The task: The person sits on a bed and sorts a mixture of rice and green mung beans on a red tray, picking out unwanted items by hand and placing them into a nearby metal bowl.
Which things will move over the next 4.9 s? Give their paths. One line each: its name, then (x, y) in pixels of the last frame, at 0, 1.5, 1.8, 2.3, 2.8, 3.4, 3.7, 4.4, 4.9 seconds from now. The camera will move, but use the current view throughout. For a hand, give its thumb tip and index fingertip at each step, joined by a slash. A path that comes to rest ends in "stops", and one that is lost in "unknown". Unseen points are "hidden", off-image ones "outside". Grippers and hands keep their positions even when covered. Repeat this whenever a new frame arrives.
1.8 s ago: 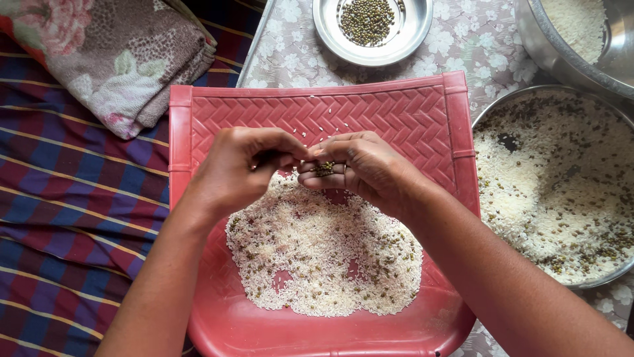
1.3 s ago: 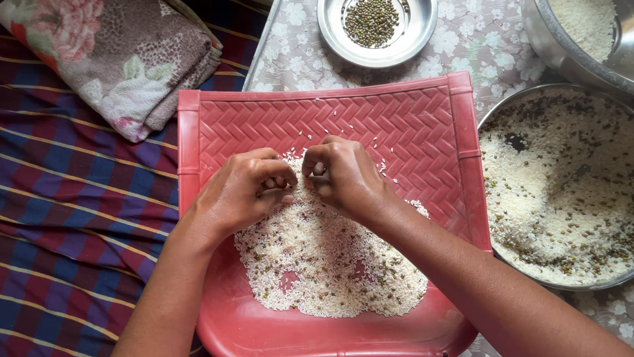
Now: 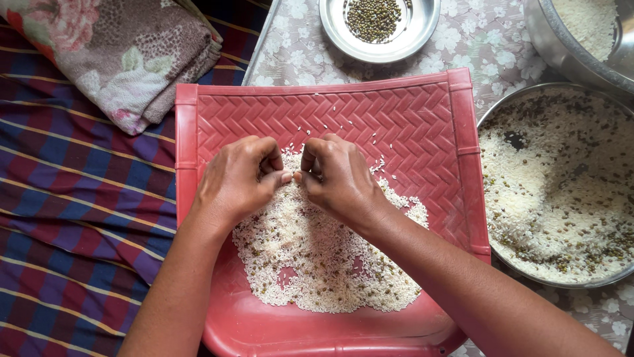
left hand: (289, 177)/(272, 167) (277, 156)/(265, 156) stops
right hand: (303, 174)/(311, 171) (303, 163)/(297, 169) (301, 165)/(301, 177) (321, 140)/(321, 137) (374, 16)/(357, 10) (315, 147)/(320, 150) (321, 140)/(335, 143) (335, 130)/(337, 144) (308, 135)/(304, 137)

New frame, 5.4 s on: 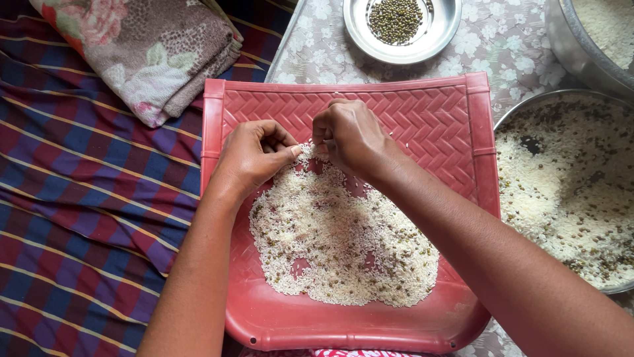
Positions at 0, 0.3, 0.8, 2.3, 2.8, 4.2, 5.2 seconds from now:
left hand: (299, 152)/(291, 150) (300, 153)/(291, 150) (299, 152)/(290, 150) (278, 135)/(278, 128) (277, 134)/(277, 127) (275, 133)/(276, 129) (276, 135)/(276, 134)
right hand: (336, 131)/(325, 141) (350, 126)/(336, 137) (323, 138)/(320, 147) (321, 175)/(315, 164) (316, 163)/(312, 160) (319, 165)/(310, 165) (324, 149)/(320, 161)

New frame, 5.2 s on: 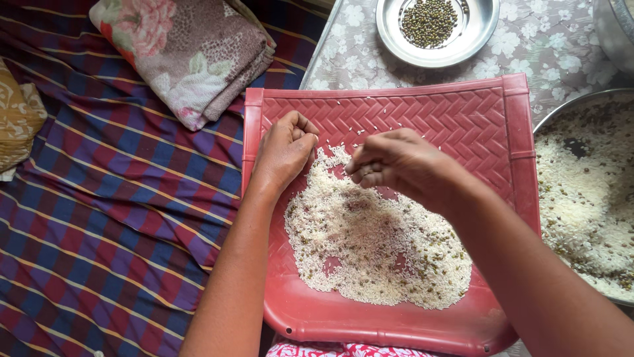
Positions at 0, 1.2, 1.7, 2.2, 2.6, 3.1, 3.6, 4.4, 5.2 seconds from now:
left hand: (311, 136)/(311, 135) (311, 136)/(313, 135) (310, 137)/(313, 135) (310, 139)/(312, 136) (309, 139)/(311, 136) (301, 115)/(308, 125) (295, 106)/(310, 125) (294, 137)/(278, 96) (294, 138)/(277, 96)
right hand: (358, 149)/(354, 161) (358, 183)/(351, 180) (359, 186)/(359, 182) (352, 187)/(342, 187) (345, 191)/(337, 188) (339, 161)/(335, 161) (340, 166)/(329, 156) (327, 158)/(327, 160) (338, 144)/(338, 149)

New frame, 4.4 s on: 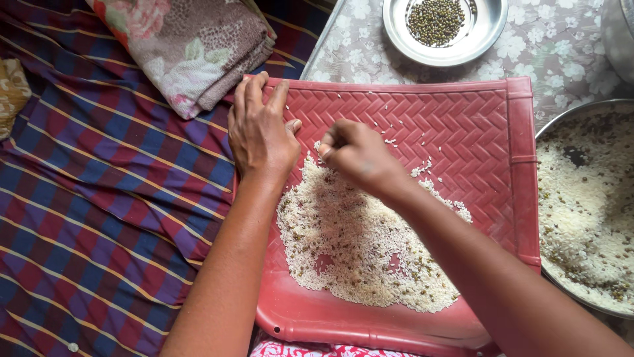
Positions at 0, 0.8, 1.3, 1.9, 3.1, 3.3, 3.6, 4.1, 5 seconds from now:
right hand: (329, 149)/(329, 151) (341, 135)/(341, 140) (333, 151)/(331, 151) (327, 146)/(326, 148) (318, 151)/(312, 148) (321, 146)/(315, 146) (325, 143)/(324, 146) (328, 149)/(329, 152) (326, 162)/(329, 161)

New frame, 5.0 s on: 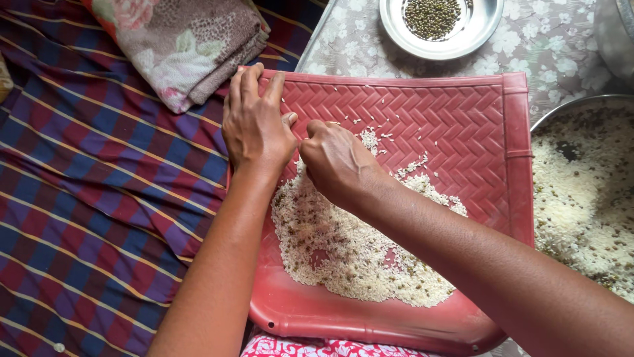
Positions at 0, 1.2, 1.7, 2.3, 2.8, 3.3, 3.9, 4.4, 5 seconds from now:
pile of rice mixed with mung beans: (361, 238) (361, 238) (361, 238) (349, 227) (345, 231) (346, 225) (352, 219) (353, 218) (358, 218)
left hand: (292, 121)/(277, 76) (295, 121)/(283, 79) (296, 122)/(282, 76) (310, 127)/(282, 72) stops
right hand: (321, 158)/(323, 157) (456, 6)/outside (401, 160)/(434, 192) (402, 205)/(423, 233) (351, 189)/(366, 175) (392, 191)/(373, 187) (370, 207)/(353, 164) (332, 191)/(337, 188) (377, 149)/(375, 154)

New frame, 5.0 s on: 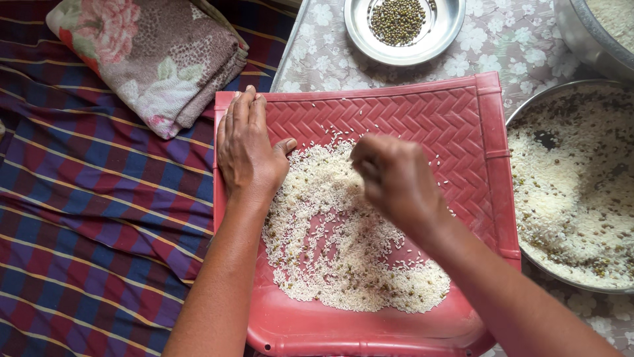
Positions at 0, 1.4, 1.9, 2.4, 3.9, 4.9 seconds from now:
right hand: (359, 159)/(357, 165) (373, 170)/(370, 170) (385, 181)/(378, 178) (393, 180)/(386, 178) (379, 192)/(381, 194) (384, 181)/(393, 189)

